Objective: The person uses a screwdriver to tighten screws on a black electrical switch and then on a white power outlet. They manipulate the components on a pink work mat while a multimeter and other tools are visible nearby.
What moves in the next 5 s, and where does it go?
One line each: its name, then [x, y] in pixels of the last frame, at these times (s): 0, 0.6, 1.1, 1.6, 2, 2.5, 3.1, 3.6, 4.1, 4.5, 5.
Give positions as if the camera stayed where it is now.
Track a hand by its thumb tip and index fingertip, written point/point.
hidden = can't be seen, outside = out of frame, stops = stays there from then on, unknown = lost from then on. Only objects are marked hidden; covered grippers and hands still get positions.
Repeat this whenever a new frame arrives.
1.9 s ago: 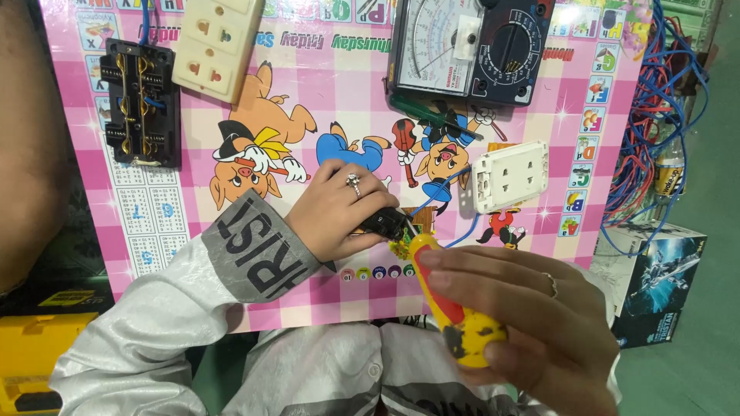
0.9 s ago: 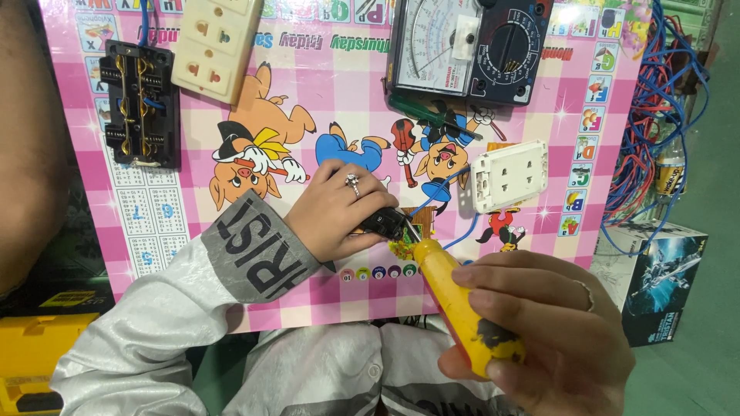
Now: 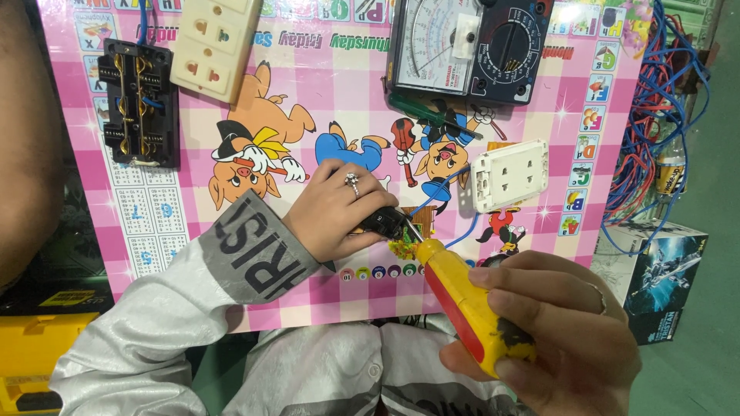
yellow and red screwdriver: [461, 295] [469, 294] [471, 295] [474, 295] [475, 295] [474, 296] [477, 293] [484, 289] [493, 291] [523, 321] [554, 258]
right hand: [459, 357]/[515, 305] [463, 345]/[523, 330] [465, 345]/[525, 322] [463, 334]/[524, 352] [470, 334]/[530, 351] [462, 329]/[519, 357] [464, 325]/[523, 359] [477, 311]/[543, 344] [502, 311]/[563, 351] [540, 365]/[616, 353] [585, 298]/[651, 304]

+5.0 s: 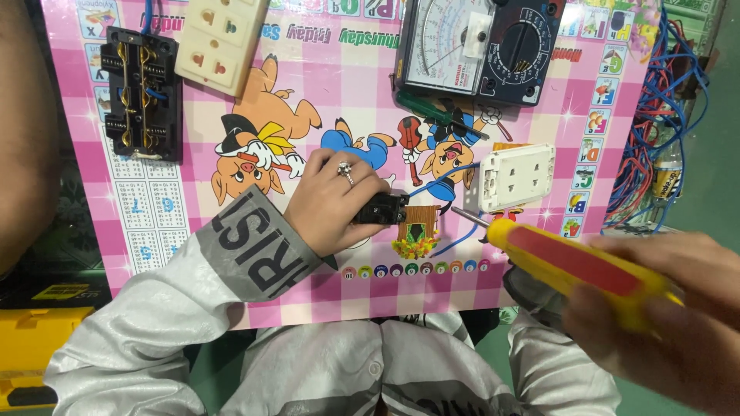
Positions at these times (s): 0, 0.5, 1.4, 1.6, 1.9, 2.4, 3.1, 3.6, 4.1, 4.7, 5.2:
yellow and red screwdriver: [557, 258] [462, 279] [465, 245] [454, 230] [449, 232] [443, 233] [437, 241] [429, 239] [459, 259] [510, 299] [508, 295]
white power outlet: [516, 177] [516, 177] [516, 177] [510, 167] [510, 164] [509, 167] [504, 172] [503, 171] [493, 161] stops
short blue wire: [467, 236] [453, 224] [440, 213] [420, 221] [417, 219] [410, 219] [410, 226] [423, 218] [438, 209] stops
right hand: [586, 298]/[656, 304] [426, 296]/[444, 270] [460, 264]/[442, 239] [440, 240]/[435, 220] [434, 240]/[428, 221] [430, 238]/[424, 222] [424, 243]/[423, 230] [417, 237]/[417, 225] [429, 254]/[429, 235] [586, 395]/[579, 340] [564, 378]/[572, 332]

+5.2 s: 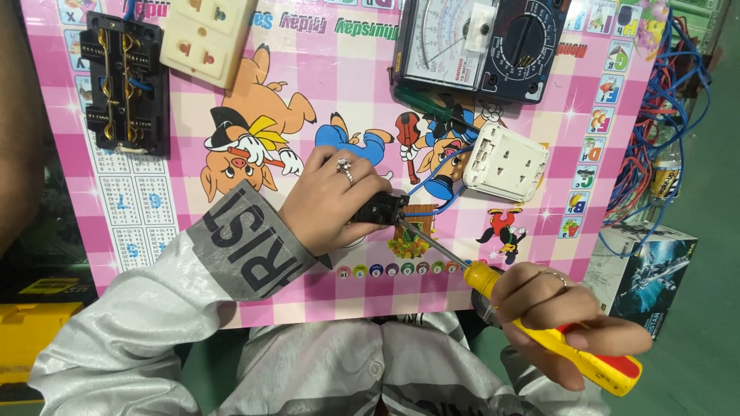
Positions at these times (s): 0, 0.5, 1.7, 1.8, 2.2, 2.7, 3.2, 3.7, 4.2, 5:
yellow and red screwdriver: [509, 300] [504, 303] [443, 306] [446, 308] [436, 310] [442, 308] [441, 313] [434, 316] [444, 314] [443, 315]
right hand: [565, 388]/[575, 340] outside/[563, 336] [436, 391]/[461, 313] [482, 404]/[473, 314] [443, 400]/[488, 342] [505, 404]/[477, 359] outside/[433, 317] outside/[442, 318] [427, 403]/[483, 313] [448, 410]/[483, 321]

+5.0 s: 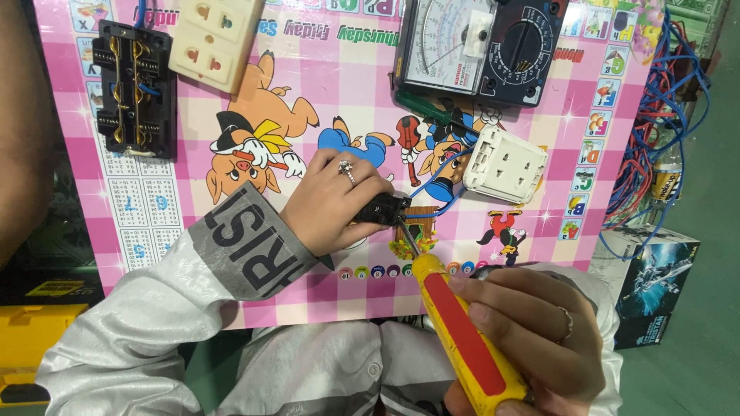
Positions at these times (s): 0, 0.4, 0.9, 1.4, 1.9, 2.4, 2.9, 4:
right hand: [456, 407]/[490, 319] [449, 393]/[483, 313] [452, 367]/[453, 307] [447, 371]/[450, 311] [434, 379]/[440, 319] [438, 373]/[444, 321] [438, 365]/[446, 319] [431, 370]/[443, 319]

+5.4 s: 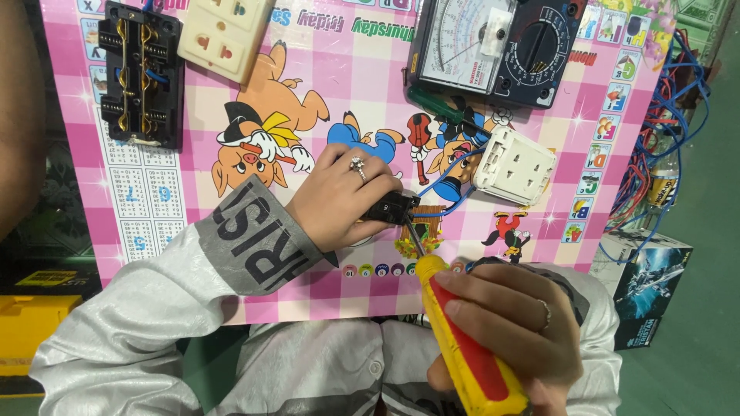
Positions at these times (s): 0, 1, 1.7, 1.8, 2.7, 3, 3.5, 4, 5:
right hand: [430, 374]/[459, 316] [436, 370]/[483, 312] [454, 382]/[484, 301] [459, 383]/[483, 299] [477, 377]/[480, 300] [463, 362]/[480, 301] [472, 380]/[479, 299] [465, 364]/[480, 299] [492, 386]/[471, 304]

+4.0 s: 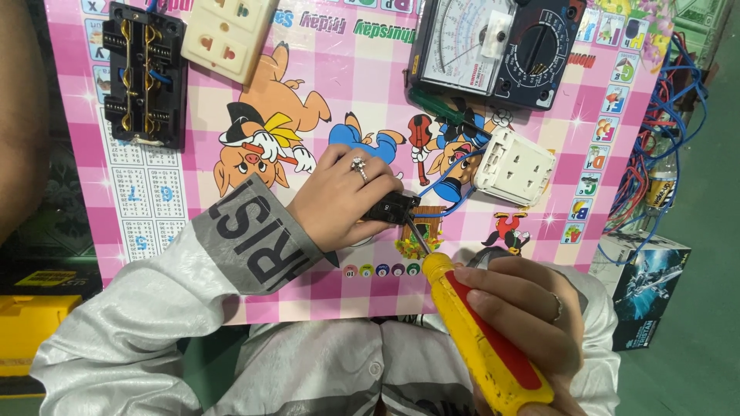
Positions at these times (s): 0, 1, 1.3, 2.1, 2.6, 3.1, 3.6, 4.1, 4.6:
yellow and red screwdriver: [465, 313] [464, 303] [481, 298] [460, 306] [476, 304] [467, 310] stops
right hand: [469, 363]/[484, 299] [497, 384]/[475, 303] [472, 356]/[542, 318] [470, 368]/[474, 327] [458, 369]/[521, 343] [461, 403]/[535, 377] [531, 397]/[440, 300] [490, 397]/[459, 300] [472, 367]/[465, 299]

